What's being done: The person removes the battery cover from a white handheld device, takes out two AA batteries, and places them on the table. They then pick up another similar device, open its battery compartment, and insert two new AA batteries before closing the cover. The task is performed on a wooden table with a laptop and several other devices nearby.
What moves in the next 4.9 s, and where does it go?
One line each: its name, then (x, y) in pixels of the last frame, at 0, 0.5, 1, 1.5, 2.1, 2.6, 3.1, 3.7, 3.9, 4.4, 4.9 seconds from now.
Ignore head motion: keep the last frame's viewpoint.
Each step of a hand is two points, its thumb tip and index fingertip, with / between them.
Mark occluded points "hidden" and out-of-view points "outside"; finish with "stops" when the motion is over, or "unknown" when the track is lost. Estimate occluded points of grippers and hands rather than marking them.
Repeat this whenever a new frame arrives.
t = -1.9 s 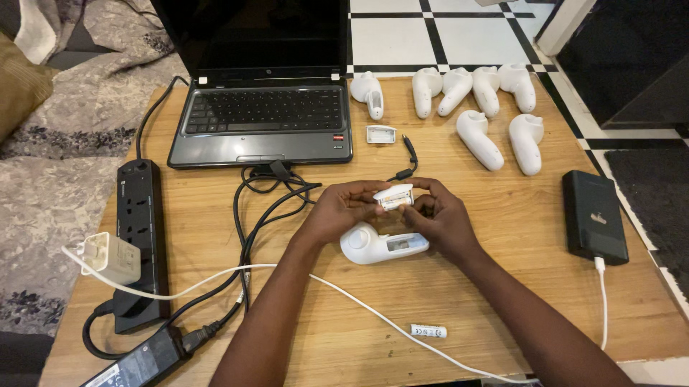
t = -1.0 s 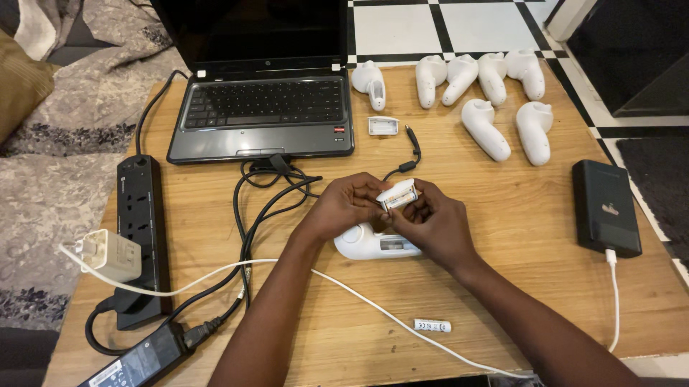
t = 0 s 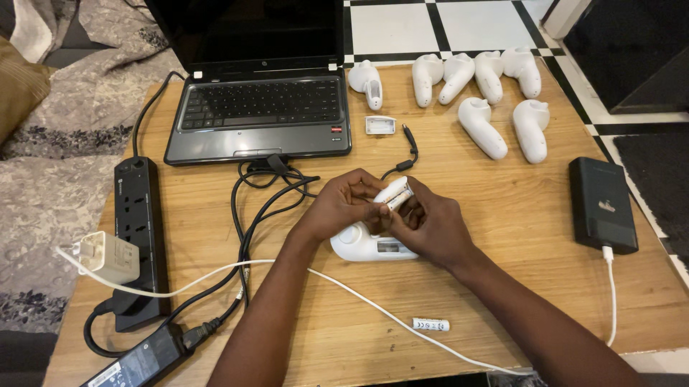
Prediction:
white battery holder cover: (393, 192) (387, 187) (390, 190) (391, 192) (391, 192) (375, 178) (383, 184) (383, 179) stops
white AA battery: (391, 191) (388, 189) (391, 191) (392, 193) (392, 191) (375, 175) (384, 182) stops
left hand: (384, 209)/(385, 191) (375, 195)/(379, 180) (377, 195)/(385, 180) (377, 195)/(385, 181) (375, 192)/(383, 179) (357, 176)/(366, 165) (366, 183)/(375, 171) stops
right hand: (389, 217)/(404, 177) (400, 206)/(397, 185) (400, 207)/(400, 194) (400, 214)/(402, 197) (401, 215)/(404, 201) (404, 216)/(406, 202) (406, 203)/(405, 194) (405, 206)/(396, 180) (405, 212)/(397, 177) (413, 198)/(400, 180) (408, 204)/(402, 173)

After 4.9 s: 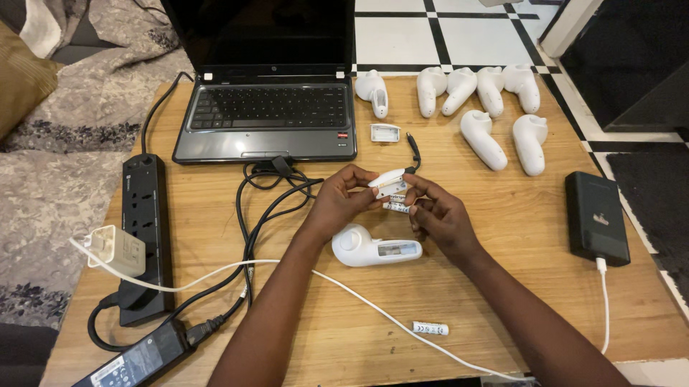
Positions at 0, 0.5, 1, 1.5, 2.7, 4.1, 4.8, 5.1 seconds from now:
left hand: (374, 190)/(377, 180) (382, 200)/(376, 185) (377, 194)/(376, 185) (377, 192)/(375, 184) (375, 192)/(375, 182) (375, 189)/(377, 180) (381, 204)/(381, 175) (379, 203)/(381, 178)

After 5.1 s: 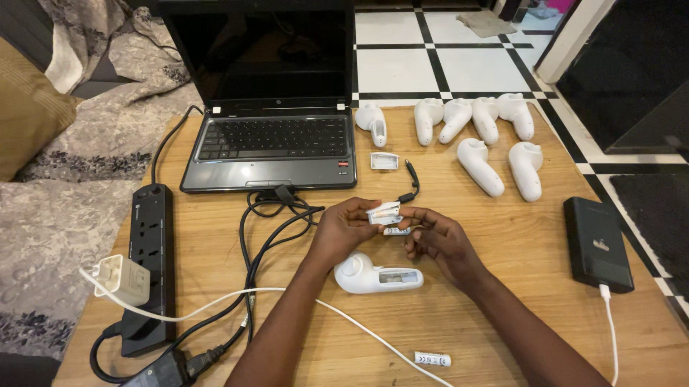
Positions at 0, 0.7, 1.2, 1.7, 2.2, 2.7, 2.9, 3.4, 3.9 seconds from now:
white AA battery: (384, 213) (384, 215) (386, 217) (385, 218) (384, 227) (394, 222) (402, 219) (406, 220) (401, 224)
left hand: (379, 229)/(381, 205) (379, 230)/(380, 205) (382, 232)/(383, 207) (380, 232)/(383, 210) (376, 232)/(384, 210) (384, 231)/(384, 210) (382, 228)/(380, 203) (378, 218)/(373, 195) (375, 217)/(372, 193)
right hand: (418, 233)/(402, 214) (419, 227)/(402, 218) (421, 237)/(402, 218) (424, 236)/(405, 220) (405, 244)/(395, 232) (403, 226)/(400, 218) (416, 219)/(410, 212) (421, 227)/(412, 216) (416, 230)/(406, 218)

